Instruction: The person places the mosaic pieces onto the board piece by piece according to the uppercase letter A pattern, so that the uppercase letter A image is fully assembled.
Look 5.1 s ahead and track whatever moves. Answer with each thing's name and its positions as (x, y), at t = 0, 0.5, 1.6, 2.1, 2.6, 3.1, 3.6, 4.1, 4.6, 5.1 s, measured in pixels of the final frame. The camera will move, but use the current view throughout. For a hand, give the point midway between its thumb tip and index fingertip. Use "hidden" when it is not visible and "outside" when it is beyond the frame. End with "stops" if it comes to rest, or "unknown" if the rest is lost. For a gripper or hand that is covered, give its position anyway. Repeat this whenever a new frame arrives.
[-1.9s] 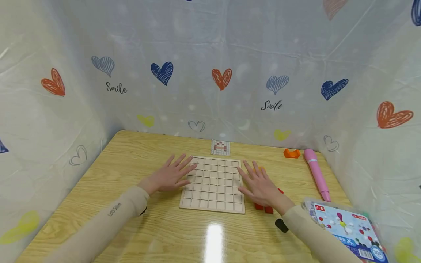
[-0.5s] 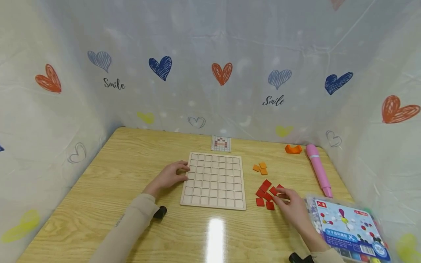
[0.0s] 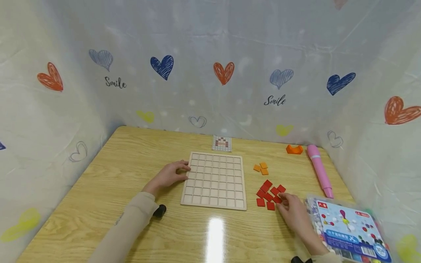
red square mosaic tile: (277, 199) (276, 199) (267, 181) (248, 163) (235, 156) (220, 158) (216, 159) stops
right hand: (277, 200) (276, 201) (265, 181) (247, 163) (234, 157) (219, 158) (215, 159) (214, 158) (215, 158) (228, 161)

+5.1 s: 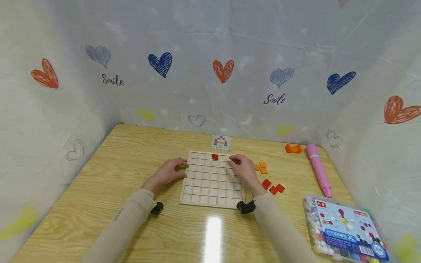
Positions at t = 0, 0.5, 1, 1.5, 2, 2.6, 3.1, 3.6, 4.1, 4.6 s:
red square mosaic tile: (269, 206) (269, 206) (269, 206) (270, 205) (271, 205) (272, 207) (272, 209) (266, 198) (249, 181) (230, 167)
right hand: (227, 160) (256, 178) (271, 200) (271, 207) (270, 206) (270, 209) (268, 209) (263, 198) (246, 183) (229, 168)

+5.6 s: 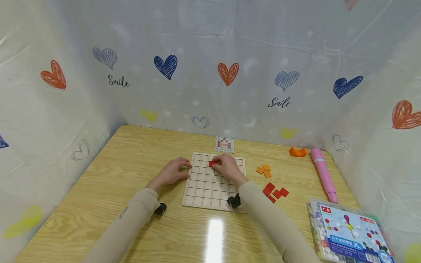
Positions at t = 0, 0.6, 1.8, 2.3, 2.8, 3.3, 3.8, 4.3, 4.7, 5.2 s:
red square mosaic tile: (284, 192) (284, 192) (284, 192) (284, 192) (284, 192) (284, 192) (284, 191) (284, 190) (282, 182) (267, 172)
right hand: (210, 163) (209, 164) (239, 179) (278, 188) (288, 190) (285, 192) (284, 192) (284, 191) (284, 183) (267, 173)

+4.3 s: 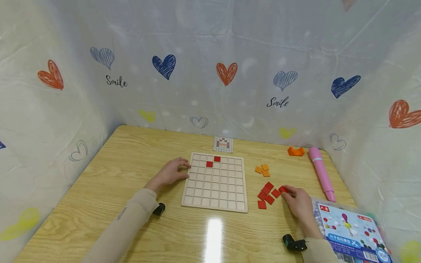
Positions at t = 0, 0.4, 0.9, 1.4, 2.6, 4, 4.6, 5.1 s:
red square mosaic tile: (282, 189) (281, 182) (266, 172) (249, 159) (226, 166) stops
right hand: (283, 190) (282, 182) (266, 172) (248, 160) (224, 165) (222, 165) (228, 162) (255, 174)

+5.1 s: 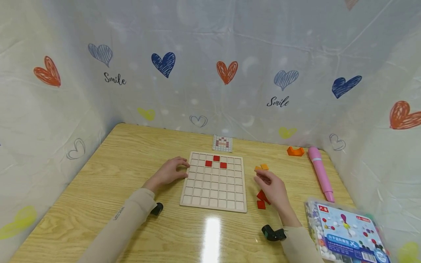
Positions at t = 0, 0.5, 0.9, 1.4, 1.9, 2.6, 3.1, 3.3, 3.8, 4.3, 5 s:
red square mosaic tile: (269, 199) (269, 199) (269, 199) (269, 199) (269, 199) (269, 201) (269, 196) (264, 190) (241, 174) (227, 170) (215, 168)
right hand: (254, 174) (272, 190) (274, 197) (272, 199) (268, 200) (268, 203) (268, 197) (262, 191) (240, 175) (225, 171) (212, 169)

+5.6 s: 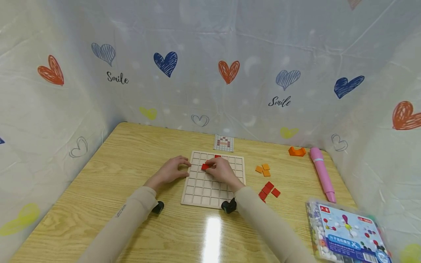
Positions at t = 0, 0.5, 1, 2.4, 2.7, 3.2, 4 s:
right hand: (204, 167) (200, 168) (200, 168) (245, 196) (261, 200) (264, 204) (260, 204)

